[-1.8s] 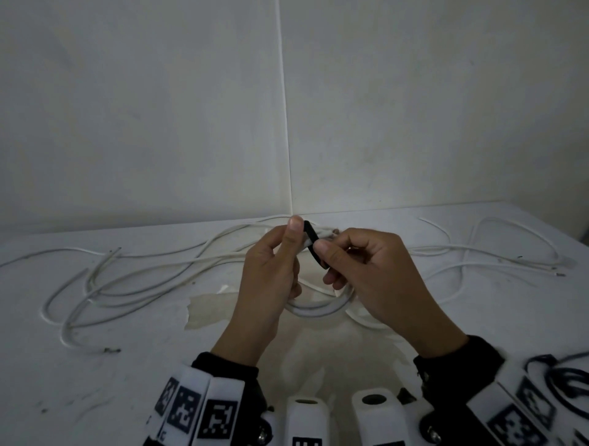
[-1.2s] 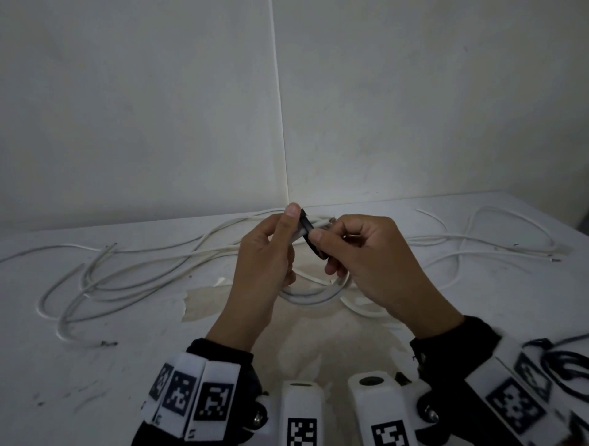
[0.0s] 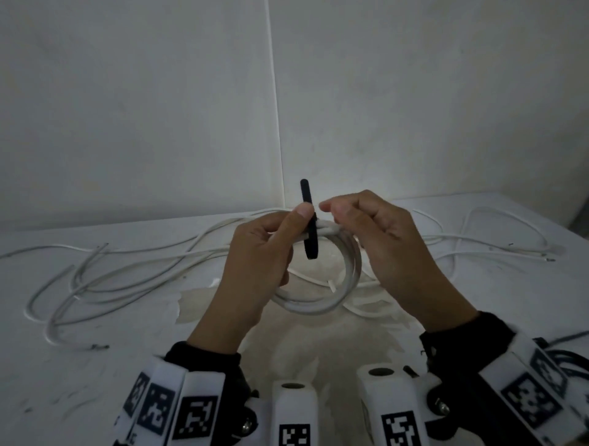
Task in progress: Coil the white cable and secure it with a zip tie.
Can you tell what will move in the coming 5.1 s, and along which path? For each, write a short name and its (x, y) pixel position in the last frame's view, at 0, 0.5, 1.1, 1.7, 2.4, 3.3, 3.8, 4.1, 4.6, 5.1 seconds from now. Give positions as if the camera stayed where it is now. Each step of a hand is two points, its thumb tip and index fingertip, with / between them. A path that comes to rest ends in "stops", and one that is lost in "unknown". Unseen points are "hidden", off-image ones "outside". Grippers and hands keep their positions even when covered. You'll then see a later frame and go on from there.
coiled white cable: (316, 269) (331, 285) (335, 285) (341, 292) (321, 267) (320, 245) (330, 233) (319, 238) (306, 248) (280, 279)
black zip tie: (310, 221) (330, 238) (344, 209) (364, 196) (308, 186) (338, 165) (335, 152) (330, 157) (335, 178) (311, 201)
left hand: (306, 203)/(322, 239) (335, 227)/(345, 243) (338, 227)/(350, 246) (365, 236)/(371, 250) (317, 200)/(318, 228) (284, 182)/(292, 230) (286, 188)/(310, 227) (277, 182)/(273, 238) (282, 191)/(261, 250) (258, 215)/(238, 265)
right hand: (322, 202)/(320, 215) (328, 210)/(321, 235) (333, 200)/(337, 209) (344, 196)/(353, 211) (338, 204)/(314, 246) (348, 188)/(336, 220) (362, 178)/(347, 214) (349, 189)/(335, 225) (334, 191)/(322, 230) (311, 216)/(300, 248)

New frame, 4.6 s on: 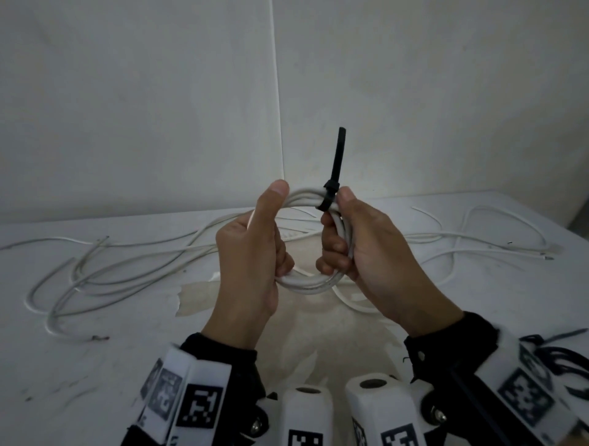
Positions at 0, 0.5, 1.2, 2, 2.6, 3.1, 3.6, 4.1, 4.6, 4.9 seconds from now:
coiled white cable: (306, 241) (281, 271) (66, 327) outside outside outside stops
black zip tie: (336, 173) (312, 195) (165, 207) outside outside outside stops
long white cable: (208, 246) (208, 246) (208, 246) (208, 246) (208, 246) (208, 246) (208, 246) (221, 247) (159, 229) (187, 230)
left hand: (283, 185)/(261, 242) (259, 208)/(239, 257) (56, 250)/(85, 283) outside outside outside (68, 311)/(47, 309) (59, 307)/(54, 303) (16, 183)/(54, 180) (101, 171)/(135, 173)
right hand: (335, 186)/(323, 224) (311, 210)/(301, 241) (155, 226)/(131, 260) (132, 287)/(159, 286) (137, 308)/(170, 286) (177, 295)/(202, 268) (232, 255)/(241, 232) (244, 243)/(242, 248) (221, 222)/(221, 216) (205, 209)/(220, 224)

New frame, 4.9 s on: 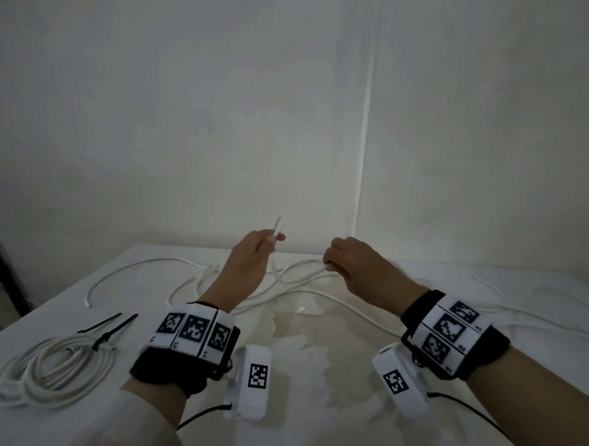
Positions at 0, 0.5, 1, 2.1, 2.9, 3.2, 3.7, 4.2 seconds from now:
long white cable: (308, 274) (346, 266) (342, 269) (327, 279) (335, 276) (338, 278) (333, 277) (351, 282)
left hand: (268, 231)/(283, 232) (351, 229)/(359, 250) (344, 234)/(351, 257) (327, 239)/(336, 262) (313, 256)/(322, 257) (335, 264)/(336, 267) (311, 256)/(306, 259) (341, 259)/(333, 278)
right hand: (327, 263)/(332, 273) (372, 224)/(371, 236) (354, 233)/(350, 241) (345, 239)/(344, 254) (357, 245)/(355, 262) (361, 244)/(359, 261) (349, 253)/(356, 271) (366, 252)/(369, 269)

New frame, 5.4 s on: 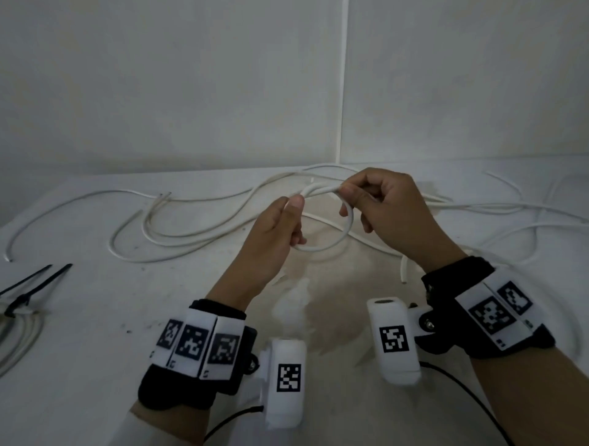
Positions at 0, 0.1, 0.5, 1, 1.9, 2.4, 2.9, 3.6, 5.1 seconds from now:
long white cable: (322, 217) (324, 217) (280, 190) (249, 173) (262, 176) (290, 171) (310, 216) (320, 243) (345, 235)
left hand: (294, 191)/(299, 223) (299, 191)/(302, 224) (240, 171)/(240, 198) (197, 160)/(199, 189) (220, 155)/(230, 192) (274, 142)/(282, 184) (306, 208)/(331, 227) (303, 182)/(310, 235) (310, 193)/(335, 241)
right hand: (339, 183)/(339, 195) (341, 181)/(341, 192) (365, 185)/(366, 181) (341, 193)/(346, 189) (351, 194)/(337, 192) (329, 214)/(327, 224) (308, 218)/(307, 206) (308, 192)/(315, 195) (352, 167)/(347, 183)

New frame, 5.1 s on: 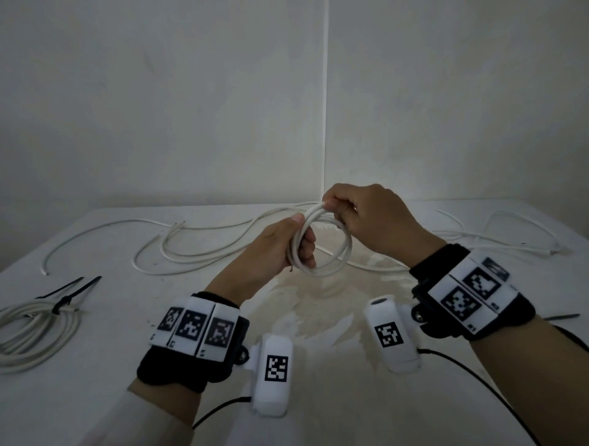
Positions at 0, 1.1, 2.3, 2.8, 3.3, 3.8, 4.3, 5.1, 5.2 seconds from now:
long white cable: (320, 241) (319, 242) (283, 209) (246, 187) (245, 184) (303, 226) (315, 251) stops
left hand: (298, 214)/(313, 243) (300, 201)/(301, 233) (249, 178)/(256, 204) (203, 159)/(218, 186) (211, 156)/(230, 181) (292, 198)/(301, 229) (302, 208)/(308, 240) stops
right hand: (324, 197)/(322, 208) (331, 203)/(323, 220) (346, 202)/(333, 200) (359, 196)/(358, 192) (305, 248)/(315, 254) (298, 227)/(306, 228) (321, 201)/(326, 208) (310, 202)/(319, 208) (307, 202)/(318, 206)

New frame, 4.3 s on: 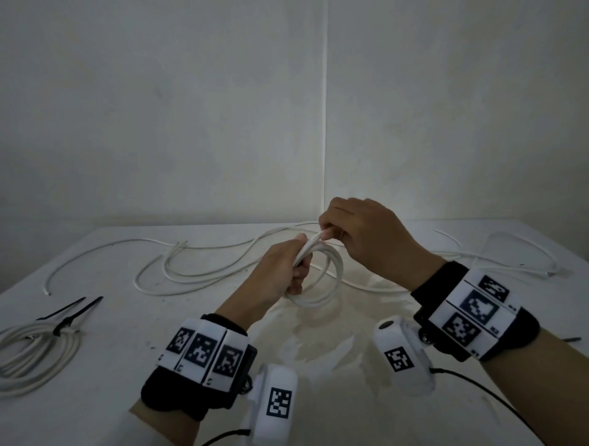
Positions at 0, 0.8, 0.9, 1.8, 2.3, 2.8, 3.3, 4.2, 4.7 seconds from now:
long white cable: (316, 273) (316, 273) (316, 275) (292, 256) (296, 245) (307, 248) (310, 260) (317, 258) (319, 253)
left hand: (303, 231)/(308, 263) (303, 231)/(305, 261) (304, 231)/(307, 264) (275, 216)/(261, 243) (264, 204)/(264, 236) (284, 207)/(280, 239) (288, 224)/(286, 255) (291, 219)/(294, 251) (292, 215)/(303, 244)
right hand: (321, 225)/(326, 231) (310, 226)/(319, 231) (307, 226)/(318, 229) (350, 215)/(353, 220) (351, 203)/(343, 211) (310, 230)/(312, 216) (314, 238)/(310, 239) (323, 223)/(315, 233) (332, 213)/(323, 220)

